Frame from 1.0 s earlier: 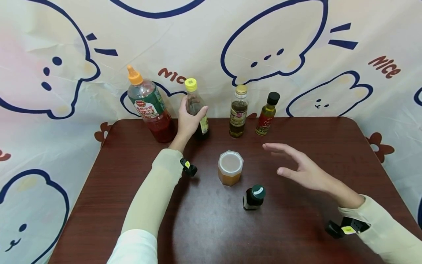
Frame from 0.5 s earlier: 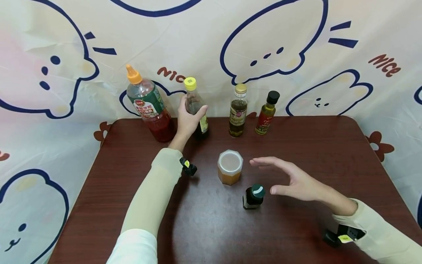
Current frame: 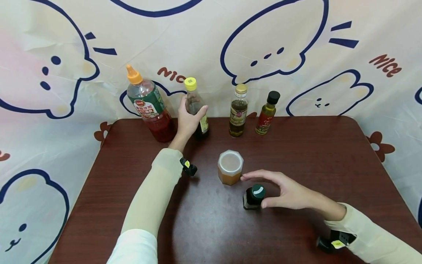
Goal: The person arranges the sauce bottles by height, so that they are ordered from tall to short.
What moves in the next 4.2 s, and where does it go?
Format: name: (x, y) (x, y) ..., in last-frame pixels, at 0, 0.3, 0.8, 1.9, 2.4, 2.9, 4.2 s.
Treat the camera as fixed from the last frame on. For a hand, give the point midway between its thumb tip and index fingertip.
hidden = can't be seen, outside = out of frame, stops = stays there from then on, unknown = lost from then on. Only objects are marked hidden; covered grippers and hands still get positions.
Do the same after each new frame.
small dark green bottle: (254, 197) (254, 197) (254, 197) (256, 197) (262, 191) (269, 184) (287, 153)
right hand: (248, 189) (246, 195) (245, 196) (249, 195) (256, 186) (263, 178) (283, 141)

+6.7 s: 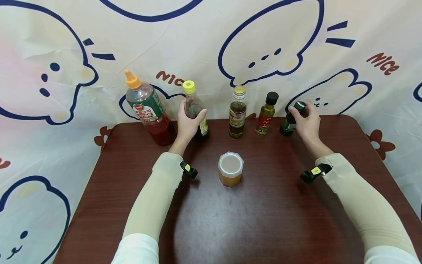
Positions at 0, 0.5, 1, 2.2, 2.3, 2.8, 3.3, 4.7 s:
right hand: (289, 105) (290, 104) (292, 102) (291, 122) (287, 125) (261, 143) (237, 157) (220, 164)

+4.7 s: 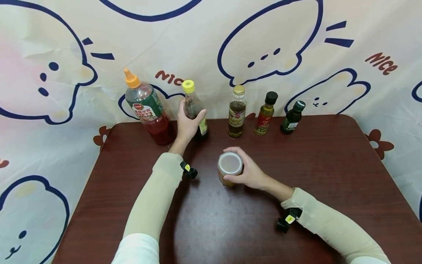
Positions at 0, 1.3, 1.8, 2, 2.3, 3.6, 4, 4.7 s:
honey jar with translucent lid: (230, 169) (252, 164) (276, 155) (287, 153) (301, 148) (319, 124) (319, 122) (319, 119)
right hand: (220, 164) (244, 156) (271, 145) (283, 143) (297, 136) (320, 110) (320, 108) (320, 105)

